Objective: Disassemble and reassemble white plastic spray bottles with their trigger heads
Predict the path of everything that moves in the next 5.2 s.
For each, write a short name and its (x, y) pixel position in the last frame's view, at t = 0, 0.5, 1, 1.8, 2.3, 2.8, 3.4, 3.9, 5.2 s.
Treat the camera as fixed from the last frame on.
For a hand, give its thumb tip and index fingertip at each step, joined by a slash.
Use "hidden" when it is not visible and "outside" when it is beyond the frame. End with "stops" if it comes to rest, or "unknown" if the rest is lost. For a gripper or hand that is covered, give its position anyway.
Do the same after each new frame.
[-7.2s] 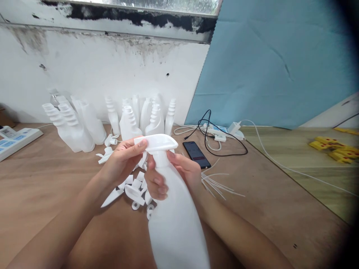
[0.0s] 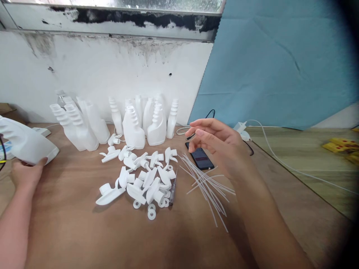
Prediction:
white ribbed-neck plastic bottle: (71, 130) (71, 130) (71, 130) (71, 130) (72, 131) (58, 146) (74, 148) (70, 151) (76, 151)
white trigger spray head: (153, 191) (153, 191) (153, 191) (153, 191) (153, 191) (153, 191) (153, 191) (153, 191) (136, 209)
left hand: (49, 162)/(32, 161) (51, 159)/(17, 157) (41, 157)/(21, 150) (33, 159)/(31, 155) (88, 144)/(73, 133) (81, 158)/(61, 146) (91, 162)/(78, 150) (88, 166)/(72, 157) (138, 188)/(143, 202)
right hand: (196, 130)/(192, 128) (195, 131)/(190, 129) (196, 131)/(191, 130) (195, 132)/(190, 130) (221, 123)/(214, 121) (209, 128)/(204, 126) (188, 167)/(188, 172) (175, 181)/(171, 184) (150, 217)/(151, 210)

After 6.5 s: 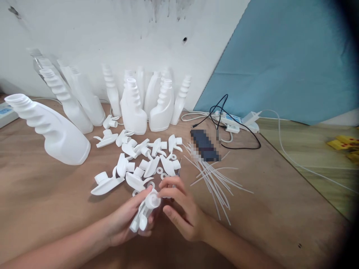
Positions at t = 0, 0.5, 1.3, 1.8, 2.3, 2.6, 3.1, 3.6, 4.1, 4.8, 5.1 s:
white trigger spray head: (146, 210) (146, 211) (146, 213) (146, 210) (147, 210) (147, 208) (150, 189) (142, 175) (144, 178) (145, 182) (146, 183)
thin translucent dip tube: hidden hidden hidden hidden (223, 167) (222, 168) (236, 179) (222, 166) (227, 170) (230, 196) (234, 202)
left hand: (153, 186)/(153, 211) (152, 188)/(154, 208) (154, 188)/(156, 205) (154, 187)/(158, 205) (155, 188)/(156, 209) (154, 186)/(156, 207) (153, 174)/(159, 187) (144, 162)/(146, 173) (149, 168)/(148, 174) (150, 174)/(149, 178) (152, 175)/(151, 179)
right hand: (165, 211)/(155, 196) (163, 213)/(153, 204) (173, 208)/(158, 207) (200, 166)/(202, 171) (221, 168)/(219, 172) (217, 170)/(214, 171) (182, 175)/(177, 174) (168, 166)/(166, 167) (165, 170)/(162, 172) (165, 174)/(163, 180) (164, 176)/(162, 181)

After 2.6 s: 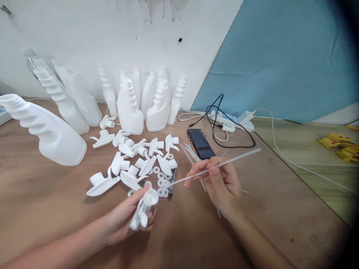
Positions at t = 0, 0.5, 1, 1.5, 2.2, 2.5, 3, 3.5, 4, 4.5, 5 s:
white ribbed-neck plastic bottle: (53, 135) (53, 135) (53, 135) (53, 135) (53, 135) (53, 135) (53, 135) (53, 135) (96, 142) (96, 144) (113, 170)
white trigger spray head: (144, 208) (146, 190) (137, 176) (140, 178) (142, 183) (143, 183) (146, 187) (202, 146) (232, 158) (226, 160) (174, 176)
thin translucent dip tube: (215, 166) (228, 176) (215, 164) (221, 168) (224, 192) (227, 199) (189, 130) (169, 88) (161, 125) (160, 137) hidden
left hand: (150, 185)/(152, 206) (149, 173)/(155, 186) (140, 161)/(142, 172) (145, 167)/(144, 173) (146, 173)/(145, 177) (148, 174)/(148, 178) (145, 170)/(158, 195) (46, 119)/outside (104, 145)/(98, 126) (106, 146)/(102, 127) (136, 170)/(143, 152)
right hand: (211, 168)/(208, 169) (177, 174)/(172, 173) (163, 165)/(161, 166) (160, 168)/(158, 171) (160, 173)/(158, 178) (160, 174)/(158, 180) (151, 189)/(145, 171) (197, 138)/(198, 130) (222, 143)/(218, 141) (210, 149)/(207, 147) (166, 180)/(159, 170)

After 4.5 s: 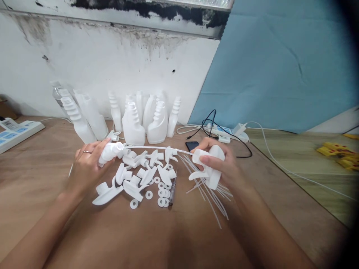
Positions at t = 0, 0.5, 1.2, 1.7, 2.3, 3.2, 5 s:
white ribbed-neck plastic bottle: (104, 155) (119, 177) (116, 181) (117, 181) (116, 180) (114, 182) hidden
white trigger spray head: (210, 165) (170, 180) (173, 178) (172, 176) (171, 178) (168, 177) hidden
left hand: (114, 157)/(111, 141) (139, 178)/(145, 161) (139, 178)/(143, 159) (139, 179)/(145, 161) stops
right hand: (196, 157)/(196, 155) (163, 184)/(158, 175) (157, 185)/(160, 173) (158, 182)/(163, 174) (160, 187)/(162, 176) (155, 180)/(163, 172) (173, 165)/(172, 151)

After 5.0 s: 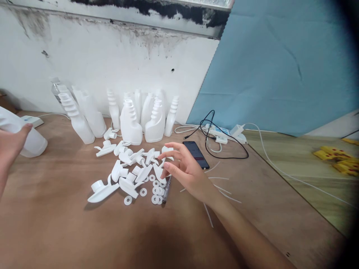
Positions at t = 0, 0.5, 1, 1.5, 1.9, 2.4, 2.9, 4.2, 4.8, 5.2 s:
white trigger spray head: (159, 172) (159, 172) (159, 172) (162, 176) (145, 182) (123, 179) (128, 194) (129, 205) (126, 210) (126, 203)
small white ring washer: (128, 200) (128, 200) (128, 200) (128, 200) hidden hidden hidden (139, 194) (134, 200) hidden
right hand: (166, 162)/(166, 148) (180, 151)/(180, 139) (177, 168)/(176, 174) (170, 177)/(163, 171) (156, 184)/(156, 172) (132, 207)/(129, 204) (149, 198)/(145, 203) (146, 204)/(139, 201) (139, 220)/(128, 208) (179, 167)/(177, 168)

